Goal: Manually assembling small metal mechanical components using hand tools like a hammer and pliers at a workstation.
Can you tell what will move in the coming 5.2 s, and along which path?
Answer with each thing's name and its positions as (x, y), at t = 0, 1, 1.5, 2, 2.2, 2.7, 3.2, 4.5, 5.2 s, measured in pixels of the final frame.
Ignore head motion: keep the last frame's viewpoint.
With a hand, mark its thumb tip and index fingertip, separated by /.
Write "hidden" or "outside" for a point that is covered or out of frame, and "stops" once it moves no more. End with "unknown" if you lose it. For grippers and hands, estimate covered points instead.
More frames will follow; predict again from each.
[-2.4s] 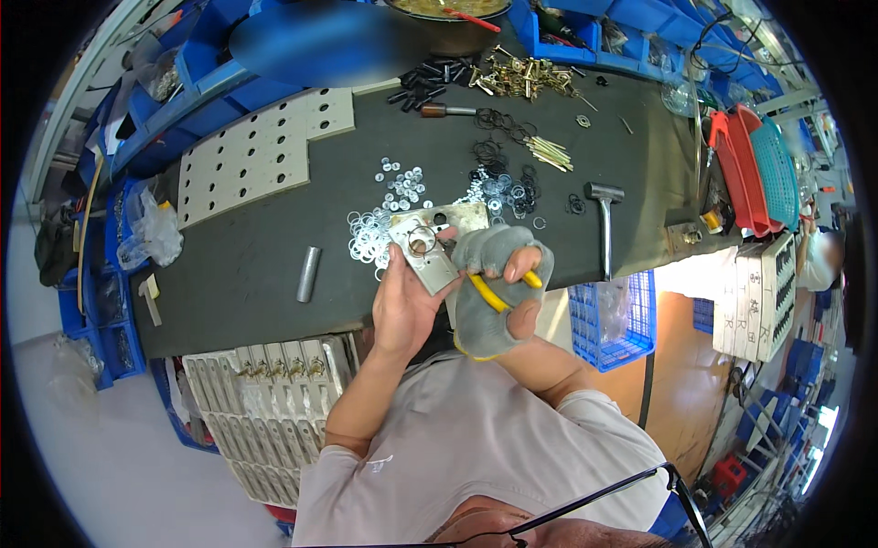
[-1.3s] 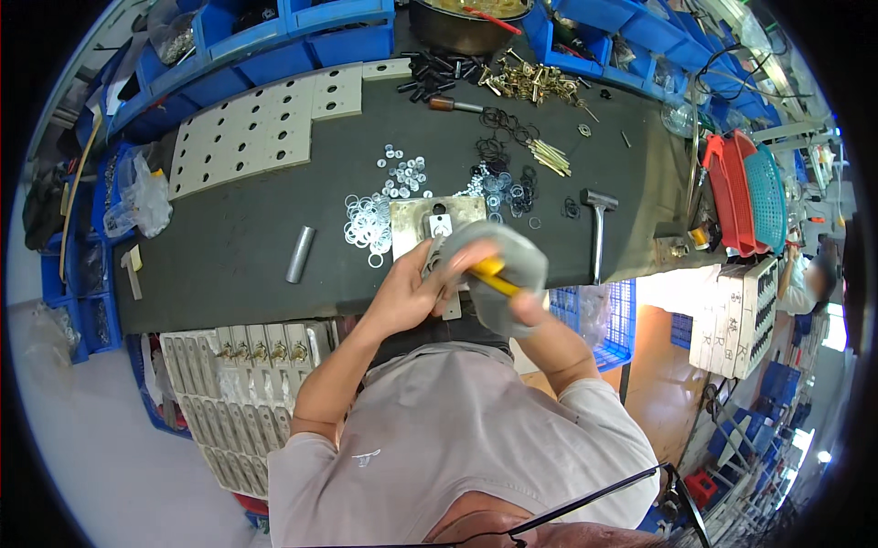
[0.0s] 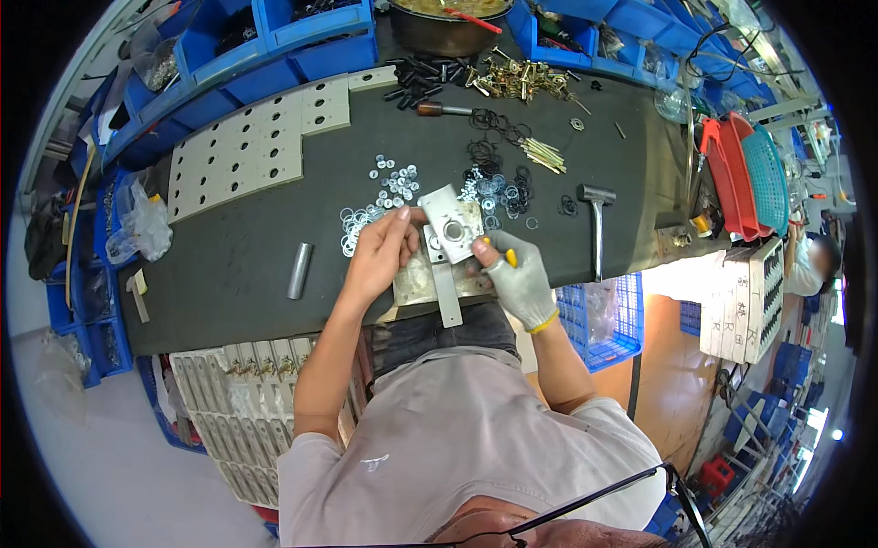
yellow-handled pliers: (505, 255) (484, 264) (547, 146) (585, 152) (560, 202) (479, 270) (469, 284) (465, 269) (508, 257)
rectangular metal lock housing: (451, 225) (442, 231) (434, 236) stops
thin brass rod: hidden hidden hidden hidden hidden (450, 268) (440, 280) (431, 261) (466, 251)
left hand: (405, 210)/(427, 219) (426, 210)/(434, 206) (340, 277)/(347, 263) (248, 294)/(243, 289) (246, 290)/(243, 287) (247, 287)/(243, 280) (250, 267)/(246, 267) (404, 259)/(418, 250) (368, 222)/(366, 209)
right hand: (476, 242)/(472, 252) (458, 256)/(460, 266) (545, 148)/(550, 133) (564, 144)/(579, 143) (531, 197)/(531, 193) (455, 276)/(451, 260) (442, 290)/(439, 274) (432, 271)/(435, 253) (468, 259)/(473, 254)

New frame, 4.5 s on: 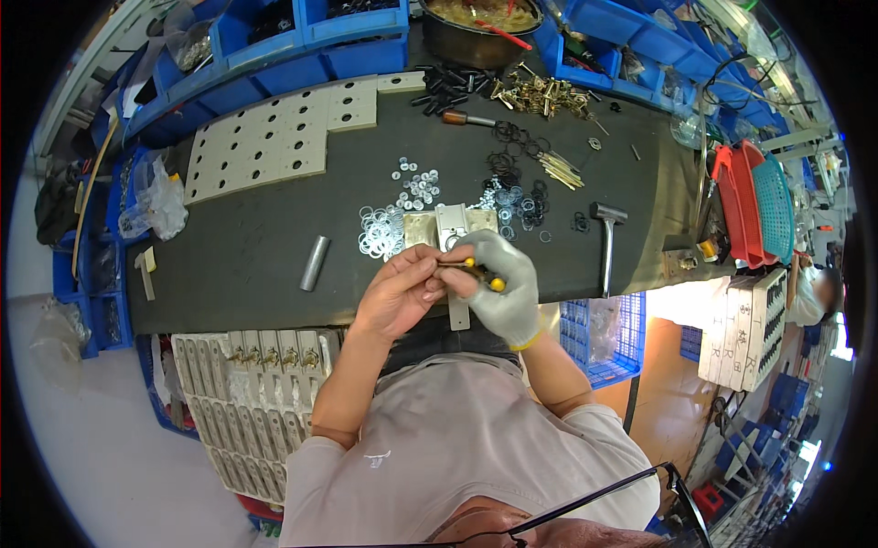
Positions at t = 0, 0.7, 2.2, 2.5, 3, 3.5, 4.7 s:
yellow-handled pliers: (483, 274) (524, 266) (502, 242) (491, 238) (472, 251) (464, 250) (510, 107)
thin brass rod: (450, 264) (484, 258) (469, 237) (460, 236) hidden hidden hidden
left hand: (423, 260)/(437, 253) (390, 222)/(388, 209) (450, 254)/(454, 229) (456, 262)/(438, 206) (458, 258)/(449, 210) (448, 256)/(449, 220) (457, 260)/(451, 223)
right hand: (450, 273)/(455, 256) (486, 266)/(491, 261) (480, 240)/(480, 230) (472, 237)/(474, 231) (464, 252)/(469, 239) (456, 247)/(467, 240) (514, 113)/(511, 97)

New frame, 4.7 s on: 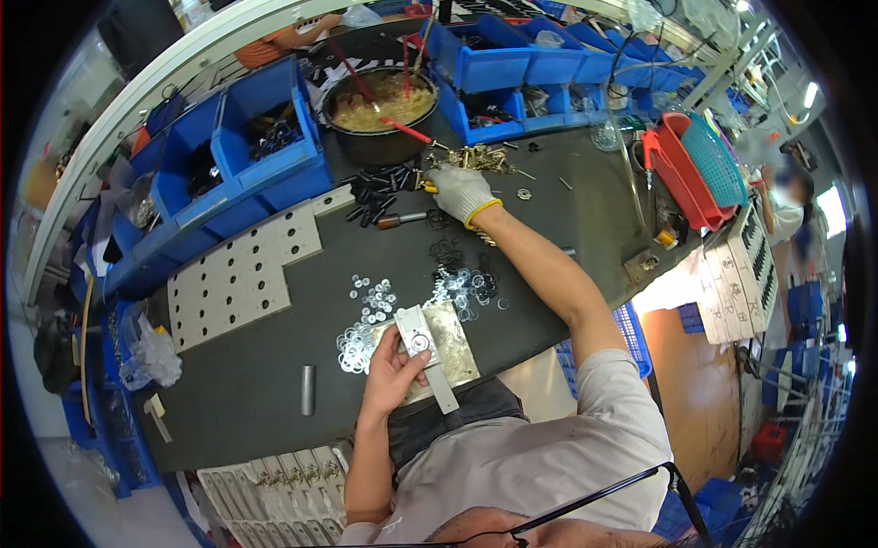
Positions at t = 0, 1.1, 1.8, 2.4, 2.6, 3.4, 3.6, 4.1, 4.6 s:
yellow-handled pliers: (432, 189) (440, 331) (446, 343) (447, 343) (448, 342) (415, 321) (439, 304) (447, 318) (463, 365)
right hand: (437, 194)/(430, 178) (417, 341)/(427, 323) (434, 346)/(431, 335) (438, 345)/(427, 334) (442, 342)/(427, 334) (424, 285)/(409, 331) (478, 262)/(430, 319) (477, 283)/(434, 315) (471, 343)/(455, 376)

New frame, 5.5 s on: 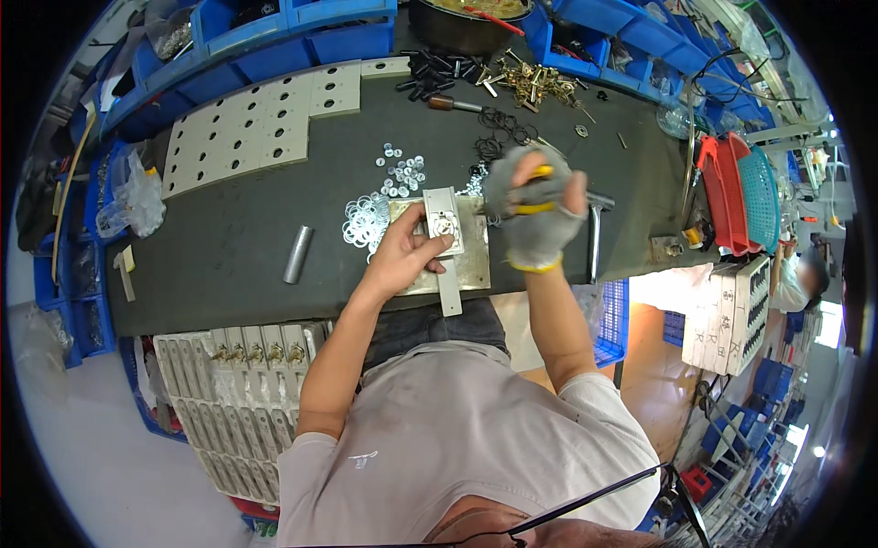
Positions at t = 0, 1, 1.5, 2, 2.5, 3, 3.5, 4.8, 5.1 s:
yellow-handled pliers: (530, 195) (550, 212) (572, 216) (598, 224) (608, 264) (504, 246) (523, 262) (488, 240) (489, 236)
steel hammer: (595, 222) (595, 222) (593, 218) (590, 216) (582, 232) (473, 216) (488, 232) (600, 240) (600, 240)
steel cylindrical punch: (298, 255) (298, 255) (298, 255) (323, 229) (443, 217) (440, 217) (439, 223) (296, 260) (296, 260)
left hand: (451, 239)/(443, 208) (453, 243)/(435, 222) (419, 252)/(411, 214) (330, 238)/(320, 222) (436, 234)/(446, 208) (441, 236)/(444, 209) (439, 238)/(444, 209) (455, 255)/(430, 220) (448, 254)/(431, 215)
right hand: (585, 176)/(517, 181) (588, 170)/(561, 182) (612, 203)/(571, 190) (586, 226)/(597, 214) (570, 257)/(566, 244) (483, 243)/(492, 221) (495, 257)/(511, 240) (465, 229)/(458, 245) (484, 227)/(477, 238)

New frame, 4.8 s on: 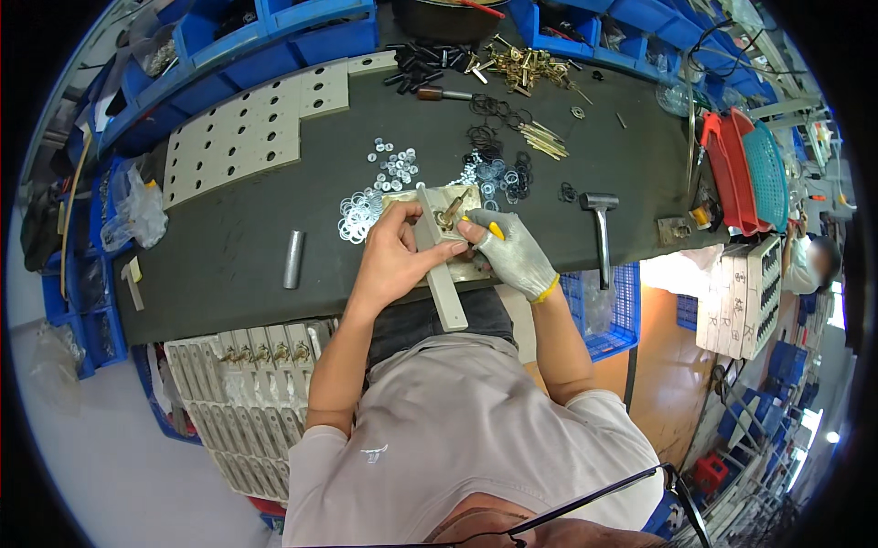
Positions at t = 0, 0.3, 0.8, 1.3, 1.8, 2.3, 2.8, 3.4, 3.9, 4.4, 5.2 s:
yellow-handled pliers: (487, 230) (488, 225) (611, 201) (601, 198) (612, 199) (588, 202) (588, 208) (564, 207) (465, 186) (456, 191) (444, 192)
brass spindle: (451, 211) (450, 212) (425, 223) (420, 223) (422, 223) (422, 223) (423, 226) (440, 221) (443, 227) (445, 230) hidden
left hand: (454, 246)/(428, 212) (448, 246)/(430, 207) (428, 239)/(423, 202) (417, 233)/(421, 206) (421, 234)/(425, 208) (419, 233)/(424, 205) (422, 235)/(425, 209) (437, 233)/(437, 203) stops
right hand: (461, 219)/(457, 236) (481, 216)/(477, 228) (655, 207)/(631, 183) (648, 187)/(626, 183) (657, 196)/(628, 185) (634, 196)/(601, 173) (624, 208)/(590, 186) (606, 225)/(564, 194) (502, 183)/(453, 184) (501, 167)/(447, 143) (484, 204)/(431, 195)

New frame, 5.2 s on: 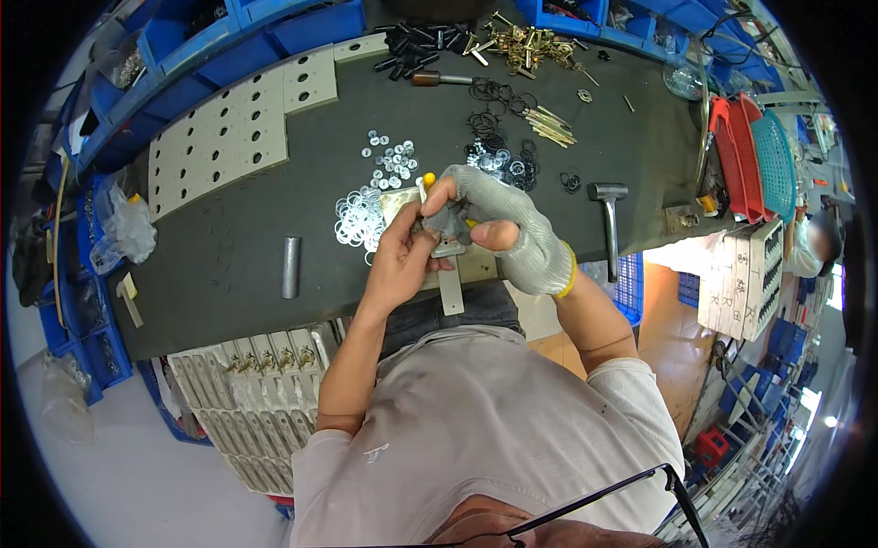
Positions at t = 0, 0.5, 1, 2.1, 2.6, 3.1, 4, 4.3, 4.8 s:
yellow-handled pliers: (447, 205) (447, 204) (451, 207) (489, 208) (456, 177) (486, 180) (537, 187) (475, 251) (469, 232)
rectangular metal lock housing: (444, 233) (444, 233) (444, 230) (443, 224) (444, 225) (445, 214) (440, 210) (441, 207) (414, 189)
long metal lock plate: (449, 278) (449, 278) (448, 277) (448, 276) (449, 274) (452, 271) (449, 267) (415, 214) (407, 195)
brass spindle: hidden hidden (444, 226) (445, 228) (447, 222) (445, 219) (441, 213) (381, 206) (376, 218)
left hand: (432, 232)/(438, 203) (434, 228)/(437, 204) (432, 214)/(442, 205) (434, 219)/(443, 203) (434, 216)/(439, 200) (455, 246)/(441, 193) (464, 228)/(432, 185) (440, 211)/(438, 184) (365, 168)/(437, 180)
right hand: (496, 226)/(431, 204) (476, 229)/(433, 207) (488, 209)/(429, 151) (521, 171)/(474, 218) (485, 133)/(442, 190) (468, 227)/(465, 255) (525, 197)/(508, 169) (443, 246)/(437, 243) (443, 237)/(456, 212)

